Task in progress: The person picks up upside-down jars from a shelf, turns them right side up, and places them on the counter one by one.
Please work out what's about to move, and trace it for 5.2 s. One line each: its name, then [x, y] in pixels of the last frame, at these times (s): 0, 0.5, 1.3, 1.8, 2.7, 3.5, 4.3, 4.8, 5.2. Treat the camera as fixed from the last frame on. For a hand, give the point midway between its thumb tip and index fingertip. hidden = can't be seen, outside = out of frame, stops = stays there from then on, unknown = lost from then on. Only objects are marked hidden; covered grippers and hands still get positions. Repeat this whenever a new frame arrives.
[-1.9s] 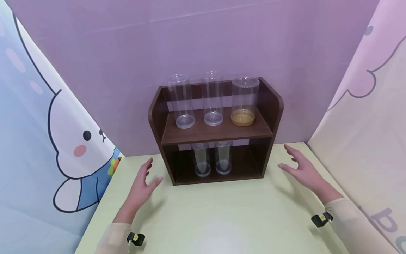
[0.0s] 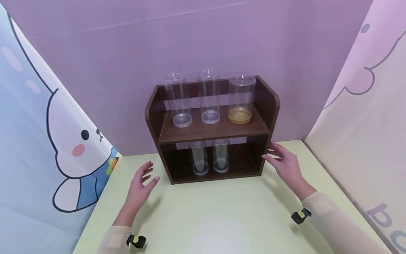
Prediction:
left hand: [154, 170] [152, 170] [150, 170] [146, 165] [170, 145] [175, 109] [174, 96] stops

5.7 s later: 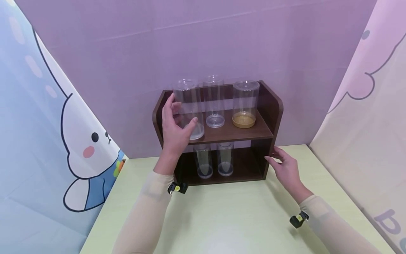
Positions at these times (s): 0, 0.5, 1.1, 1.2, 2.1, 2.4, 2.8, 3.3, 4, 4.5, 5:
tall clear plastic jar with clear lid: [190, 109] [191, 123] [194, 136] [195, 138] [203, 161] [207, 166] [208, 168] [209, 171] [213, 173] [220, 176] [222, 178]
left hand: [184, 106] [186, 121] [188, 134] [189, 136] [198, 161] [200, 166] [202, 168] [204, 171] [208, 172] [214, 176] [217, 178]
right hand: [266, 152] [267, 152] [267, 152] [266, 152] [266, 152] [266, 152] [266, 153] [268, 152] [253, 161] [235, 164] [225, 165]

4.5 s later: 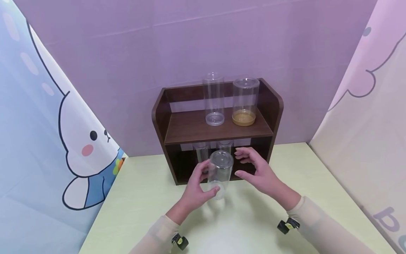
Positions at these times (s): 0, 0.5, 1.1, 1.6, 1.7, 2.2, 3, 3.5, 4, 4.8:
left hand: [214, 174] [217, 176] [217, 178] [215, 176] [214, 176] [214, 179] [210, 177] [202, 174] [199, 173] [197, 172]
right hand: [235, 162] [225, 163] [223, 166] [226, 164] [228, 162] [237, 156] [241, 156] [240, 165] [237, 171] [236, 175]

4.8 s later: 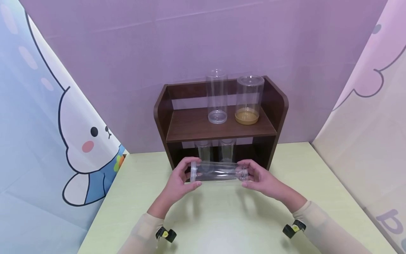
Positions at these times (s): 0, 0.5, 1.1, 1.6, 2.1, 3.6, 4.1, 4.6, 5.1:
tall clear plastic jar with clear lid: [219, 171] [218, 174] [216, 176] [213, 179] [200, 183] [183, 179] stops
left hand: [199, 171] [198, 168] [198, 168] [198, 168] [194, 169] [185, 169] [186, 169] unknown
right hand: [239, 174] [236, 179] [233, 184] [227, 190] [229, 189] [232, 190] stops

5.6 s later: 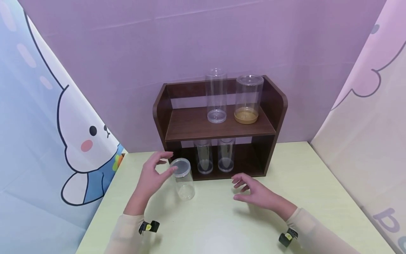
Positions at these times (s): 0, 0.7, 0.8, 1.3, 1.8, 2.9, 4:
left hand: [173, 161] [163, 142] [164, 140] stops
right hand: [232, 189] [232, 189] [232, 189] [232, 188] [232, 186] [223, 119] [216, 97]

